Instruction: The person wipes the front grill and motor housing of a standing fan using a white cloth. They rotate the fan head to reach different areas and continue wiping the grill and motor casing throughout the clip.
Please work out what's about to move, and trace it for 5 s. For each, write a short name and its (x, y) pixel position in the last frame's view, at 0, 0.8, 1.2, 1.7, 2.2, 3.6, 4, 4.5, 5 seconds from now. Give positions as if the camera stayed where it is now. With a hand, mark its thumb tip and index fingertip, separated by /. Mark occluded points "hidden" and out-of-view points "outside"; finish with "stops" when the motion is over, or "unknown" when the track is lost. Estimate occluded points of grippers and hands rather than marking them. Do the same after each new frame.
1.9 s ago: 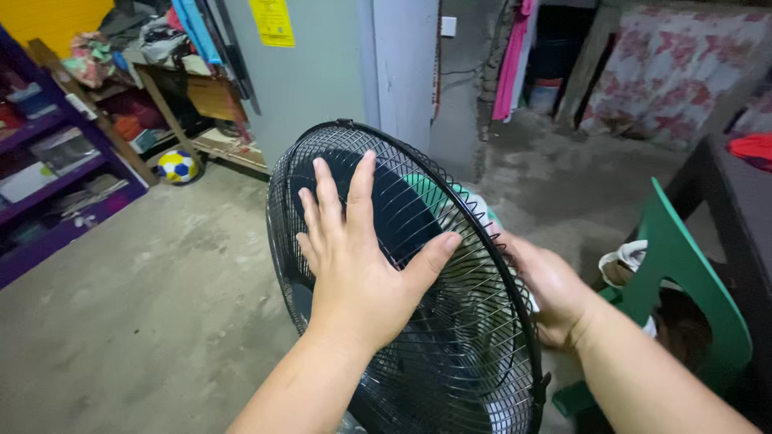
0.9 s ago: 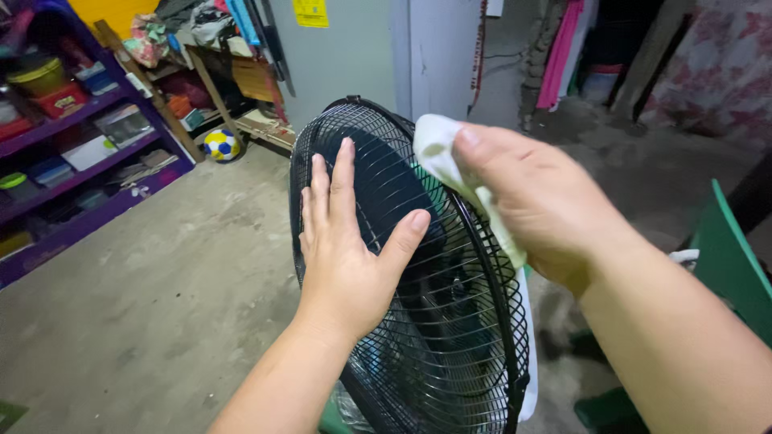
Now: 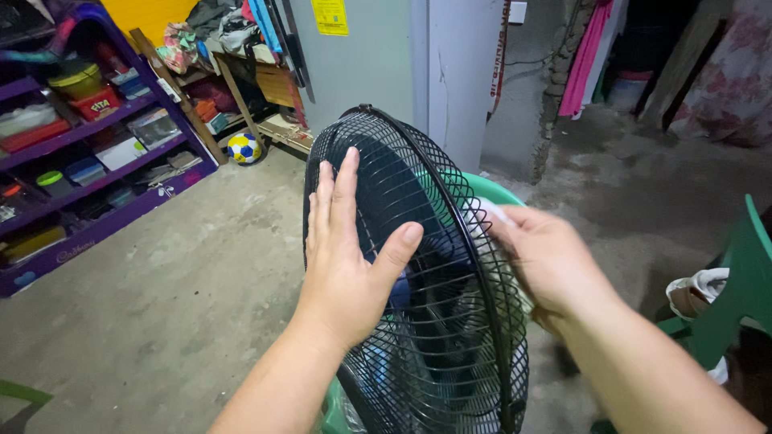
blue electric fan with black wire grill: (422, 283) (419, 278) (419, 278) (419, 274) (411, 269) (413, 280) (413, 280) (418, 274) (417, 272)
white cloth: (497, 247) (486, 301) (526, 321) (495, 327) (502, 328) (506, 379) (537, 351) (507, 380) (503, 265)
left hand: (419, 231)/(346, 151) (411, 227)/(339, 150) (412, 227)/(342, 151) (416, 224)/(320, 185) (507, 315)/(370, 198) (493, 302)/(371, 201) (495, 305)/(370, 201) (499, 306)/(374, 199) (503, 309)/(374, 196)
right hand: (483, 212)/(462, 215) (482, 282)/(457, 283) (524, 256)/(507, 253) (496, 290)/(480, 294) (513, 301)/(488, 289) (498, 304)/(476, 297) (498, 226)/(485, 203) (478, 265)/(455, 258) (474, 169)/(465, 147)

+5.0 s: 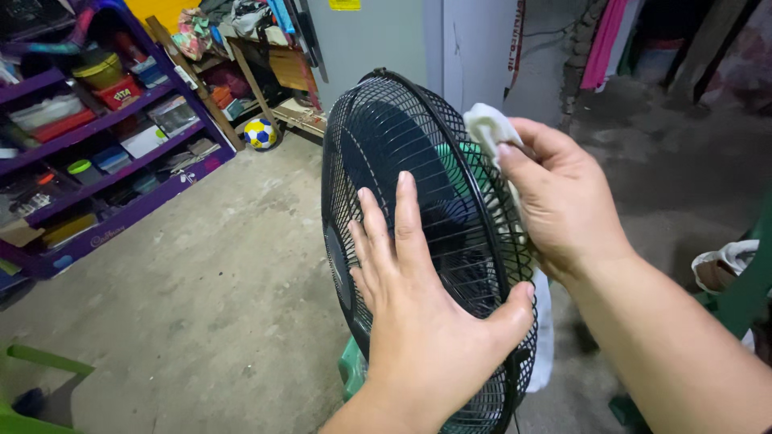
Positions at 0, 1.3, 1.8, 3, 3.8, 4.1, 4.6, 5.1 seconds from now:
blue electric fan with black wire grill: (437, 251) (444, 221) (441, 219) stops
white cloth: (525, 247) (476, 217) (472, 210) (479, 225) (471, 224) (475, 234) (471, 248) (495, 239)
left hand: (524, 290)/(395, 173) (527, 288)/(405, 167) (531, 291)/(409, 166) (527, 288)/(405, 163) (516, 291)/(396, 170) (517, 291)/(397, 170) (518, 292)/(396, 171) (518, 288)/(396, 164)
right hand: (497, 148)/(488, 125) (475, 176)/(459, 180) (457, 152)/(436, 158) (454, 161)/(440, 177) (483, 214)/(465, 214) (488, 225)/(476, 224) (477, 259)/(463, 256) (467, 149)/(452, 147)

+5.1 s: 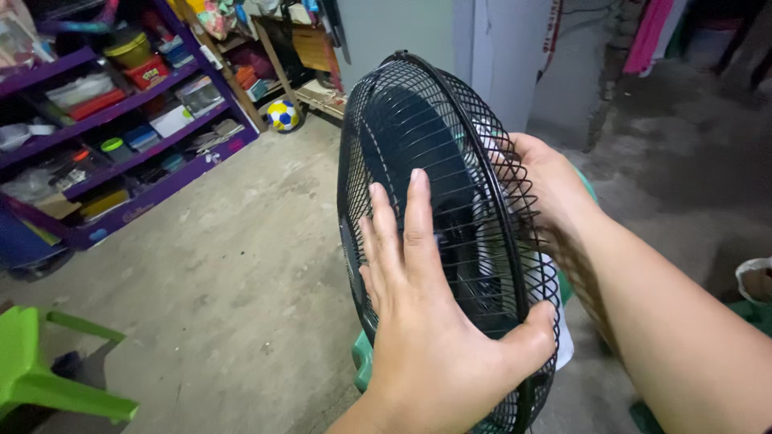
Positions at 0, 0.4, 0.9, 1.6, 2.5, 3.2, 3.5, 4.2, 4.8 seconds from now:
blue electric fan with black wire grill: (451, 239) (457, 232) (463, 232) (465, 237) (463, 244) (484, 246) (458, 246) (454, 229) (450, 218)
white cloth: (519, 247) (514, 237) (514, 218) (558, 269) (498, 246) (496, 237) (489, 222) (516, 230) (534, 219)
left hand: (542, 314)/(405, 173) (542, 314)/(412, 172) (534, 318)/(405, 174) (539, 326)/(406, 177) (522, 321)/(396, 179) (541, 276)/(476, 102) (542, 237)/(518, 151) (552, 219)/(483, 177) (557, 226)/(479, 186)
right hand: (490, 147)/(473, 144) (500, 166)/(483, 171) (503, 192)/(482, 187) (492, 218)/(477, 213) (499, 259)/(513, 232) (499, 257)/(499, 226) (486, 265)/(482, 236) (512, 265)/(503, 238) (517, 220)/(521, 208)

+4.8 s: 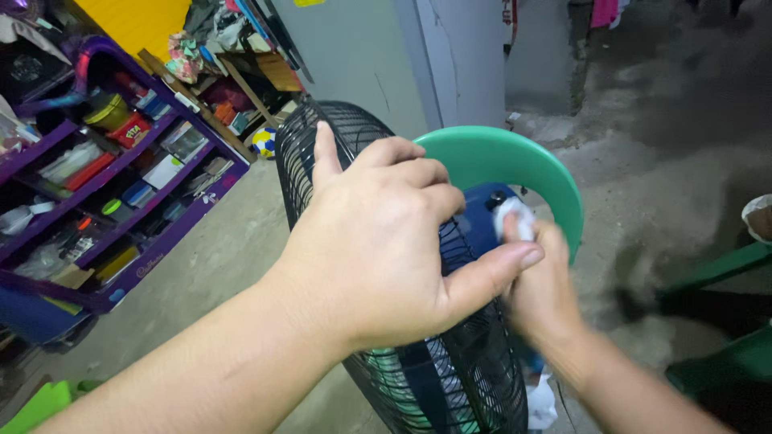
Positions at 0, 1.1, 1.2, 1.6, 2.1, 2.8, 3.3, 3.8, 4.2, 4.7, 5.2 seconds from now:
blue electric fan with black wire grill: (413, 268) (422, 275) (421, 272) (422, 263) (432, 257) (430, 266) (428, 270) stops
white cloth: (516, 229) (535, 316) (534, 316) (480, 244) (547, 297) (563, 308) (556, 338) (536, 348) (543, 348) (543, 353) (527, 362)
left hand: (522, 267)/(440, 224) (509, 268)/(448, 219) (507, 265)/(447, 215) (493, 265)/(447, 214) (483, 266)/(449, 217) (480, 273)/(445, 220) (478, 280)/(444, 231) (470, 280)/(446, 224) (468, 282)/(441, 229) (471, 281)/(447, 230) (475, 279)/(444, 227)
right hand: (499, 234)/(502, 219) (483, 238)/(467, 207) (481, 236)/(464, 206) (495, 283)/(474, 251) (495, 290)/(469, 242) (546, 210)/(518, 182) (494, 310)/(473, 265) (471, 279)/(457, 230) (492, 318)/(463, 270) (482, 292)/(459, 255) (468, 271)/(451, 237)

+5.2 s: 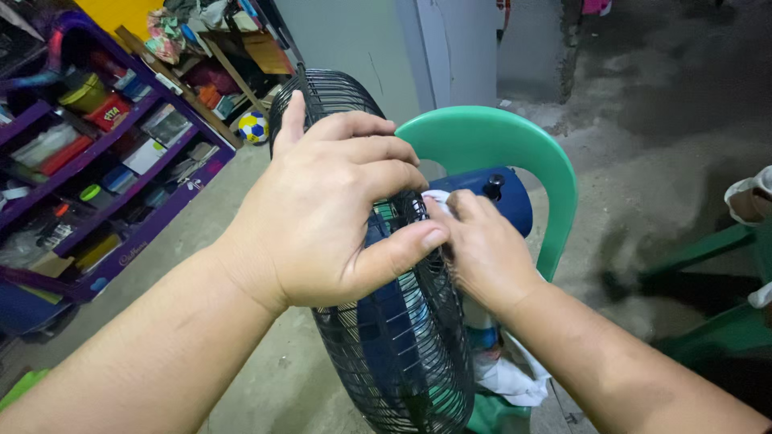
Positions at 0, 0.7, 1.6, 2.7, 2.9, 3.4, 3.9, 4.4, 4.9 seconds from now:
blue electric fan with black wire grill: (392, 239) (387, 243) (382, 251) (398, 238) (402, 243) (407, 233) (405, 214) (405, 218) (409, 205)
white cloth: (501, 332) (506, 319) (509, 347) (523, 313) (536, 311) (543, 271) (541, 290) (539, 264) (536, 273)
left hand: (437, 241)/(412, 193) (433, 239)/(412, 193) (429, 219)/(410, 190) (395, 215)/(409, 186) (398, 212)/(416, 194) (388, 223)/(413, 202) (386, 209)/(405, 190) (394, 190)/(410, 191) (398, 206)/(410, 188)
right hand: (447, 245)/(431, 211) (507, 249)/(489, 205) (474, 247)/(443, 205) (519, 243)/(500, 197) (525, 227)/(510, 190) (513, 180)/(479, 169) (531, 238)/(499, 204) (510, 179)/(479, 165) (535, 221)/(512, 186)

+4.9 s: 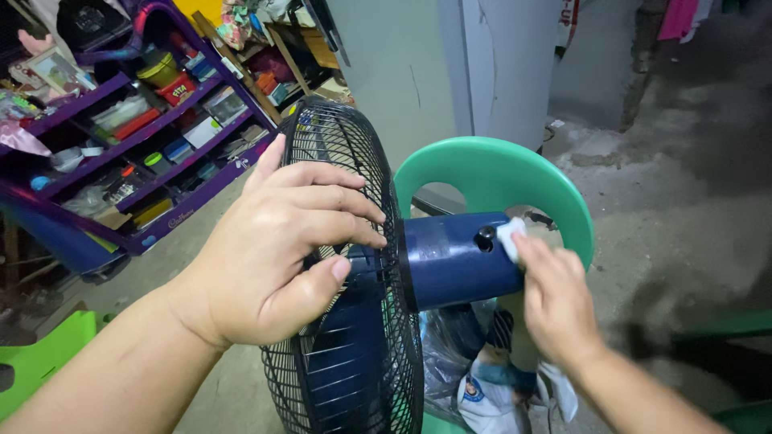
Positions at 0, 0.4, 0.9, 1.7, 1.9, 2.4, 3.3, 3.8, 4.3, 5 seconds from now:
blue electric fan with black wire grill: (362, 270) (362, 263) (364, 260) (356, 265) (350, 278) (352, 292) (348, 310) (339, 304) (335, 301) (336, 308)
white cloth: (525, 338) (521, 333) (525, 331) (532, 332) (526, 322) (526, 352) (489, 405) (481, 405) (470, 416) (496, 366)
left hand: (345, 274)/(372, 249) (344, 262)/(376, 245) (338, 268)/(372, 246) (341, 264)/(372, 249) (347, 272)/(376, 258) (349, 265)/(377, 257) (367, 268)/(380, 260) (372, 266)/(382, 258) (377, 270)/(383, 255) (364, 265)/(378, 262)
right hand: (535, 279)/(513, 238) (509, 263)/(491, 252) (538, 280)/(523, 255) (542, 284)/(525, 265) (521, 238)/(503, 216) (534, 298)/(519, 281) (418, 297)/(420, 280) (430, 272)/(422, 256) (432, 251)/(426, 253) (508, 291)/(498, 290)

